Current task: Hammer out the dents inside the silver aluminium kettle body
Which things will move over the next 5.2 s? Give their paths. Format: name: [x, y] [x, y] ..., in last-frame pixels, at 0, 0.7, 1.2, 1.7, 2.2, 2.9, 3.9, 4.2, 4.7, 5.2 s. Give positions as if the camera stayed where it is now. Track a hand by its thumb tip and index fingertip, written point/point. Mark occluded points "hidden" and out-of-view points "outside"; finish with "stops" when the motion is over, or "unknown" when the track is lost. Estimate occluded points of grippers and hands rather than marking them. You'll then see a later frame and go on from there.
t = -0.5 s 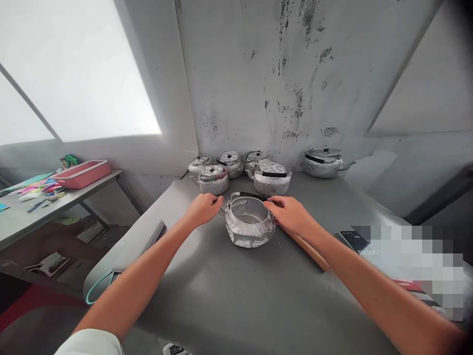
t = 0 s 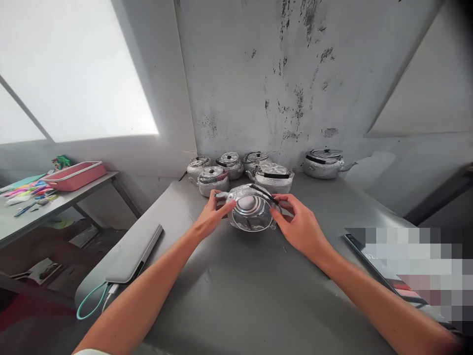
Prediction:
left hand: [233, 202]/[227, 198] [244, 229]/[233, 190] [233, 201]/[232, 205] [228, 196]/[235, 202] [226, 195]/[230, 204] [221, 193]/[238, 198] [239, 227]/[238, 190] [242, 229]/[243, 189] [242, 234]/[240, 194] [249, 235]/[248, 192]
right hand: [272, 207]/[272, 201] [266, 217]/[267, 203] [270, 207]/[267, 196] [271, 205]/[268, 196] [282, 198]/[272, 209] [278, 203]/[277, 190] [282, 202]/[276, 192] [273, 205]/[271, 199] [286, 193]/[277, 199] [267, 213]/[266, 204]

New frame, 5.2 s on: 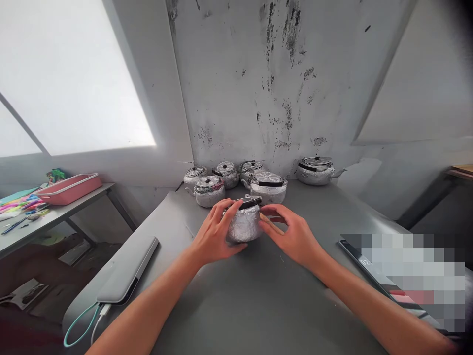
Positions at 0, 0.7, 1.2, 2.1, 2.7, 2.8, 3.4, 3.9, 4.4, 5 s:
dented lidless aluminium kettle: [245, 221] [245, 223] [244, 224] [243, 214] [239, 215] [239, 213] [237, 209] [247, 223] [248, 219] [245, 222]
left hand: [245, 244]/[242, 202] [233, 219]/[233, 213] [228, 213]/[229, 209] [228, 224]/[224, 229] [220, 205]/[231, 218] [221, 204]/[230, 217] [227, 208]/[220, 205] [257, 254]/[246, 202] [236, 239]/[235, 202] [244, 245]/[244, 204]
right hand: [261, 221]/[260, 212] [264, 219]/[261, 213] [263, 221]/[261, 214] [267, 213]/[263, 196] [264, 221]/[264, 192] [261, 231]/[270, 192] [259, 226]/[256, 201] [263, 215]/[258, 208] [269, 212]/[264, 205] [258, 222]/[262, 205]

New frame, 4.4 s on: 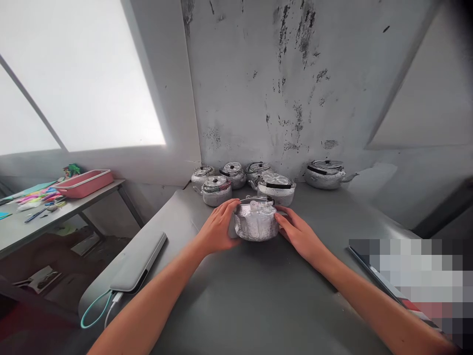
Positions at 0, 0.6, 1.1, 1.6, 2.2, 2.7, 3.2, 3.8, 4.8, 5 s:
dented lidless aluminium kettle: [256, 220] [253, 222] [255, 216] [257, 215] [259, 214] [259, 216] [256, 224] [258, 232] [259, 224] [261, 221]
left hand: [243, 238]/[243, 202] [251, 244]/[253, 204] [212, 194]/[228, 205] [205, 192]/[225, 200] [202, 191]/[224, 196] [207, 191]/[225, 198] [226, 206]/[220, 222] [231, 216]/[217, 228] [205, 190]/[224, 203] [198, 188]/[226, 194]
right hand: [278, 214]/[272, 207] [266, 223]/[270, 206] [275, 215]/[271, 208] unknown

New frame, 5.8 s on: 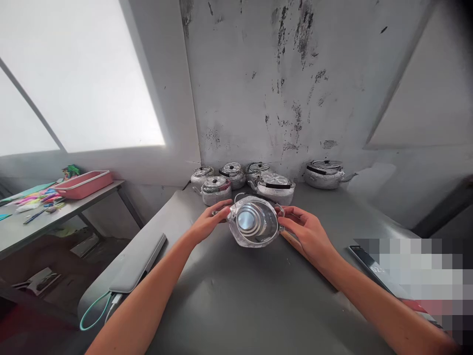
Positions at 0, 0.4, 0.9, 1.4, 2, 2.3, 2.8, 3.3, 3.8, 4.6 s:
dented lidless aluminium kettle: [253, 221] [248, 217] [243, 216] [237, 215] [243, 210] [242, 208] [248, 209] [242, 209] [233, 212] [247, 219]
wooden-handled hammer: [291, 240] [289, 237] [286, 235] [297, 229] [299, 233] [297, 232] [298, 233] [299, 233] [283, 229] [285, 223]
left hand: [229, 208]/[234, 201] [235, 226]/[232, 195] [238, 230]/[230, 195] [221, 201]/[224, 205] [245, 233]/[232, 192] [244, 232]/[248, 202] [249, 241]/[242, 205] [234, 212]/[220, 190] [219, 198]/[222, 204] [210, 197]/[211, 197]
right hand: [277, 217]/[277, 215] [270, 224]/[278, 225] [281, 238]/[282, 230] [283, 214]/[282, 222] [279, 213]/[285, 222] [278, 214]/[277, 220] [278, 215]/[285, 225] [279, 215]/[282, 222] [273, 226]/[281, 240] [275, 222]/[288, 232]

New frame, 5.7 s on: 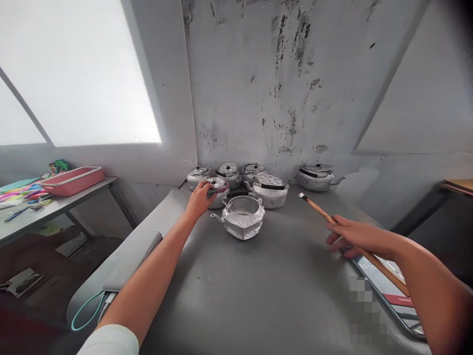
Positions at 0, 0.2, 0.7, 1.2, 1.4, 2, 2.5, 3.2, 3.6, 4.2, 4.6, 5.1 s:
wooden-handled hammer: [344, 231] [344, 231] [371, 226] [367, 228] [368, 230] [371, 234] [345, 213] [311, 230] [321, 216] [326, 211] [325, 212] [312, 231]
lidded aluminium kettle with red and green wrapped handle: [216, 191] [216, 193] [217, 191] [217, 182] [217, 181] [217, 181] [237, 164] [294, 192] [291, 189] [285, 196] [279, 195] [286, 185]
left hand: [216, 194]/[215, 188] [217, 195]/[215, 189] [212, 185]/[208, 183] [202, 176]/[199, 178] [201, 175]/[198, 178] [200, 176]/[198, 179] [197, 164]/[198, 168] [239, 187]/[238, 185] [230, 181]/[242, 181] [259, 232]/[248, 177] [247, 221]/[247, 176] [262, 223]/[238, 173]
right hand: [323, 223]/[328, 228] [326, 224]/[332, 229] [344, 233]/[360, 228] [342, 240]/[359, 228] unknown

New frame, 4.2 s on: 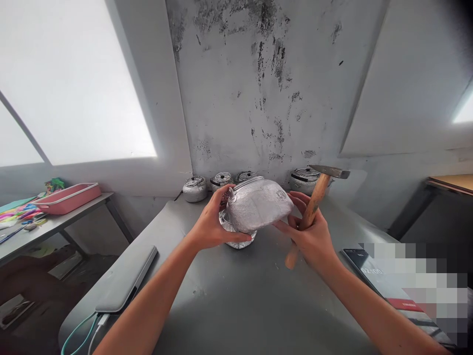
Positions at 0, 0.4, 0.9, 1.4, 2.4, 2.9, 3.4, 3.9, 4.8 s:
wooden-handled hammer: [308, 215] [306, 217] [298, 235] [298, 235] [317, 216] [333, 216] [335, 208] [318, 220] [315, 224]
lidded aluminium kettle with red and green wrapped handle: [257, 204] [253, 204] [256, 194] [251, 200] [251, 210] [253, 211] [251, 211] [220, 183] hidden
left hand: [248, 239]/[235, 186] [238, 229]/[234, 186] [250, 230]/[225, 183] [245, 236]/[228, 181] [227, 214]/[237, 206] [233, 215]/[250, 211] [235, 219]/[225, 194] [224, 205]/[203, 179] unknown
right hand: [275, 221]/[289, 196] [276, 221]/[286, 197] [288, 206]/[283, 211] [285, 207]/[280, 208] [292, 207]/[288, 199] [304, 208]/[291, 199] [308, 202]/[298, 193] [301, 202]/[292, 200] [297, 204]/[290, 201]

